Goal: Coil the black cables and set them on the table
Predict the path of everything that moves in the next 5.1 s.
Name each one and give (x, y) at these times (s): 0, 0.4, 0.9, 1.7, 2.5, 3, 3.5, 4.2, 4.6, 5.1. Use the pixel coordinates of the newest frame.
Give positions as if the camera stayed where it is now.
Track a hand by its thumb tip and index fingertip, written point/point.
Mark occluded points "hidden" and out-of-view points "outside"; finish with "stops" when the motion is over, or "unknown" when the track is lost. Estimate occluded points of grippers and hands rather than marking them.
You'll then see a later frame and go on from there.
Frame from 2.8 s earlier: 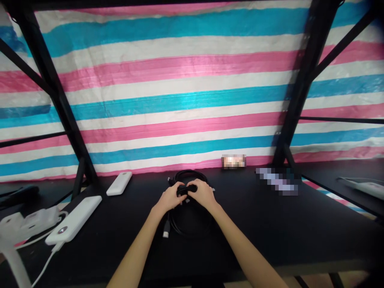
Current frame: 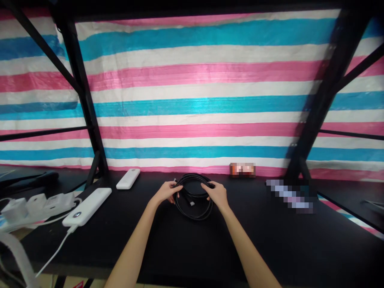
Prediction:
black cable: (193, 198) (191, 195) (197, 184) (197, 179) (197, 184) stops
left hand: (184, 187)/(181, 190) (180, 180)/(175, 186) (188, 181)/(187, 184) (189, 184)/(185, 181) (187, 184)/(184, 182) (186, 186)/(180, 181) (172, 182)/(173, 183) stops
right hand: (202, 184)/(204, 185) (201, 186)/(205, 196) (210, 180)/(209, 182) (209, 177)/(211, 173) (207, 180)/(212, 172) (205, 182)/(207, 175) (217, 180)/(213, 179) (219, 182)/(217, 181) (219, 183)/(217, 181) (216, 183)/(217, 182)

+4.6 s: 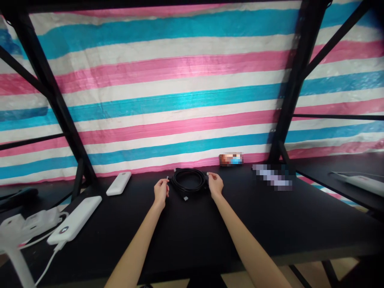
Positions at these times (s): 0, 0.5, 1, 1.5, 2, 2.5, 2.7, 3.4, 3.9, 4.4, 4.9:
black cable: (188, 180) (188, 180) (189, 178) (174, 180) (169, 179) (150, 180) (148, 181) (149, 180) (148, 175) (167, 172) (184, 184)
black cable: (188, 182) (188, 182) (189, 182) (174, 183) (168, 183) (149, 184) (147, 184) stops
left hand: (168, 180)/(169, 182) (167, 179)/(168, 182) (175, 183)/(178, 183) (188, 191)/(187, 185) (181, 193)/(181, 184) (164, 188)/(163, 181) (160, 188)/(159, 182) (161, 185)/(157, 184) (153, 178)/(154, 174) (162, 177)/(165, 171) (191, 189)/(189, 189)
right hand: (210, 175)/(208, 174) (207, 175)/(208, 174) (201, 179)/(206, 174) (188, 184)/(191, 179) (189, 185)/(189, 181) (190, 188)/(188, 186) (191, 188)/(188, 186) (190, 189)/(187, 189) (190, 189)/(187, 189) (189, 178)/(185, 185) (192, 178)/(190, 179)

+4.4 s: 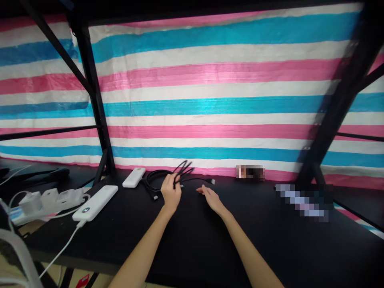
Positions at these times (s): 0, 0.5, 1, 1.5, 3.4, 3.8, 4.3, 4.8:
black cable: (182, 174) (196, 190) (196, 194) (196, 201) (207, 187) (202, 191) (200, 196) (200, 194)
left hand: (176, 178)/(179, 173) (204, 196)/(201, 196) (186, 182)/(180, 176) (181, 175)/(193, 184) (170, 172)/(174, 176) (182, 175)/(181, 178) (189, 177)/(187, 182) (192, 179)/(185, 181)
right hand: (203, 185)/(197, 191) (206, 185)/(203, 186) (210, 187)/(206, 180) (204, 182)/(204, 184) (231, 175)/(223, 181) (215, 178)/(214, 180) (213, 183)/(214, 181) (204, 182)/(203, 181)

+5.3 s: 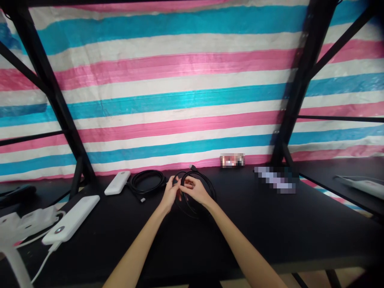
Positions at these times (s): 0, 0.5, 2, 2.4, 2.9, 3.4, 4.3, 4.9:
black cable: (196, 192) (204, 188) (203, 196) (194, 186) (191, 185) (184, 182) (181, 185) (190, 203)
left hand: (183, 179)/(179, 180) (168, 173)/(166, 177) (173, 176)/(171, 179) (177, 175)/(171, 176) (177, 178)/(171, 180) (172, 184)/(173, 183) (158, 172)/(151, 164) (129, 201)/(130, 188)
right hand: (180, 187)/(181, 185) (198, 175)/(200, 171) (188, 184)/(186, 177) (180, 189)/(178, 193) (183, 183)/(182, 194) (195, 172)/(195, 167) (219, 162)/(217, 170) (243, 177)/(238, 182)

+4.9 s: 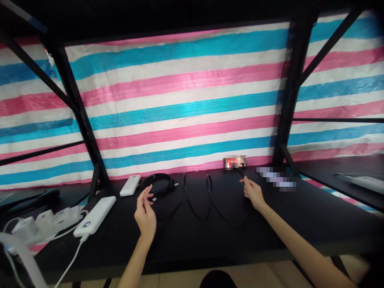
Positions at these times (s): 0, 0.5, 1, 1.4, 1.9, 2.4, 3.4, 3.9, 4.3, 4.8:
left hand: (146, 197)/(146, 186) (143, 205)/(140, 196) (149, 213)/(145, 211) (149, 215)/(146, 212) (147, 217)/(150, 217) (152, 216)/(157, 223) (151, 215)/(156, 223) (151, 216)/(156, 223) (151, 215)/(156, 220) (150, 215)/(149, 206)
right hand: (244, 176)/(241, 182) (237, 180)/(236, 187) (235, 185)/(235, 190) (234, 186)/(234, 191) (234, 187)/(233, 192) (233, 188)/(232, 193) (233, 188)/(232, 193) (233, 188)/(232, 193) (233, 187)/(232, 193) (230, 192)/(234, 195)

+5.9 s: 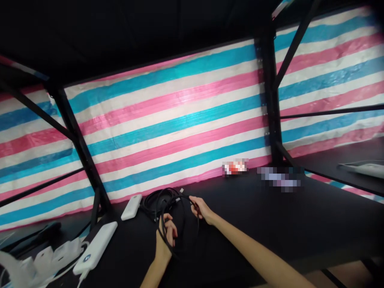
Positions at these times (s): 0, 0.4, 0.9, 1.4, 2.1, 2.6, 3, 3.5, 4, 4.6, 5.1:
black cable: (176, 220) (193, 193) (190, 200) (194, 211) (193, 211) (194, 210) (194, 206) (187, 196) (187, 202) (189, 204) (193, 194)
left hand: (173, 220)/(173, 219) (189, 197)/(192, 198) (181, 192)/(180, 194) (181, 197)/(183, 205) (180, 193)/(183, 202) (179, 194)/(182, 203) (176, 192)/(182, 199) (175, 193)/(175, 197) (171, 194)/(173, 197) (175, 195)/(178, 197) (185, 197)/(186, 198)
right hand: (189, 196)/(191, 205) (207, 183)/(210, 189) (202, 192)/(200, 186) (202, 194)/(200, 193) (201, 192)/(203, 195) (198, 194)/(203, 195) (198, 190)/(204, 194) (197, 190)/(200, 195) (200, 188)/(196, 192) (197, 190)/(202, 193) (207, 182)/(207, 187)

